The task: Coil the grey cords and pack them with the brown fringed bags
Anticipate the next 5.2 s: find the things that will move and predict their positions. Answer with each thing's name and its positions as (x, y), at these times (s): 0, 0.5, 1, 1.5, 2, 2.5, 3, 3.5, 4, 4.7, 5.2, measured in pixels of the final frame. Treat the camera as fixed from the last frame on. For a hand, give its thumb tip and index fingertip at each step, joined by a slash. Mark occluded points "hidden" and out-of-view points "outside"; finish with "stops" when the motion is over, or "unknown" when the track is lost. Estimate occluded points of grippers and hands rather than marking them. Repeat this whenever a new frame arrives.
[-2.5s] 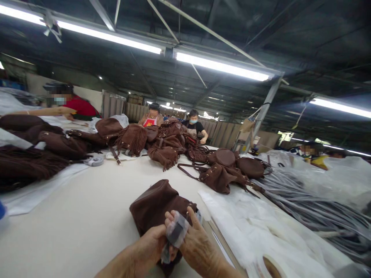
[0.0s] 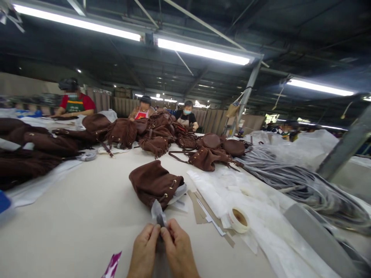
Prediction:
coiled grey wrapped cord: (158, 216) (159, 224) (154, 224) (150, 225) (145, 232) (146, 233) (147, 231) (145, 231) (144, 225) (140, 228) (137, 231)
cardboard paper strip: (198, 208) (198, 208) (194, 200) (198, 207) (162, 242) (156, 247) (141, 239) (146, 250) (139, 240) (142, 250) (137, 250)
left hand: (164, 223)/(161, 239) (158, 233)/(162, 238) unknown
right hand: (164, 228)/(165, 238) (158, 230)/(162, 238) (198, 210)/(196, 207) (200, 210)/(203, 212) (169, 237)/(174, 249) (160, 241)/(161, 253) (139, 243)/(146, 246) (144, 236)/(149, 225) (140, 234)/(150, 218) (136, 238)/(143, 224) (137, 249)/(145, 238)

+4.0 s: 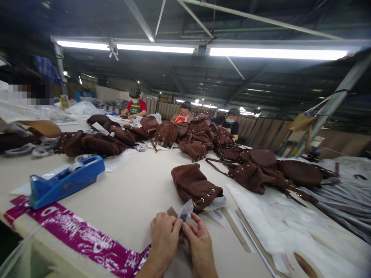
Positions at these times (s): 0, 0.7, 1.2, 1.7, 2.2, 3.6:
coiled grey wrapped cord: (185, 215) (182, 217) (179, 218) (179, 216) (170, 224) (171, 227)
cardboard paper strip: (180, 226) (183, 235) (179, 233) (171, 219) stops
left hand: (179, 219)/(180, 230) (177, 225)/(170, 230) (174, 224)/(167, 227) (173, 224)/(167, 225) (172, 231)/(169, 231) (169, 227)/(170, 232)
right hand: (183, 221)/(189, 212) (180, 223)/(183, 214) (181, 232)/(185, 227) (187, 243)/(183, 227) (178, 222)/(175, 224) (172, 217)/(173, 224)

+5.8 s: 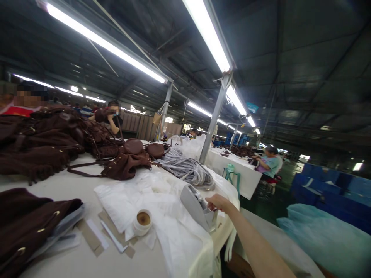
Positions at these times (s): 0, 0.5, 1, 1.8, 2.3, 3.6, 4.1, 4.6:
brown fringed bag: (29, 228) (29, 228) (29, 228) (29, 228) (29, 228) (29, 228) (29, 228) outside
right hand: (204, 199)/(205, 200) (212, 215)/(213, 216) outside outside outside outside outside unknown

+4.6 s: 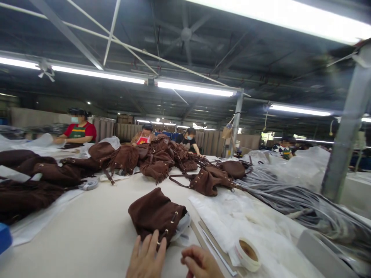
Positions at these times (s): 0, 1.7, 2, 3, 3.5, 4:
brown fringed bag: (157, 216) (137, 215) (140, 221) (137, 216) (130, 203) (130, 203)
long grey wrapped cord: hidden (180, 228) (188, 235) outside outside (171, 277)
left hand: (148, 264)/(163, 238) (178, 192)/(183, 201) (167, 223)/(171, 216) (148, 252)/(168, 222) (154, 232)/(155, 239) (148, 231)/(149, 239)

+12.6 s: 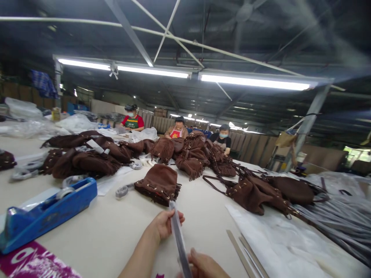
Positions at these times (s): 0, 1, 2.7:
long grey wrapped cord: (180, 242) (187, 271) (191, 254)
left hand: (177, 209)/(180, 211) (175, 204)/(178, 203) (176, 183)/(173, 197)

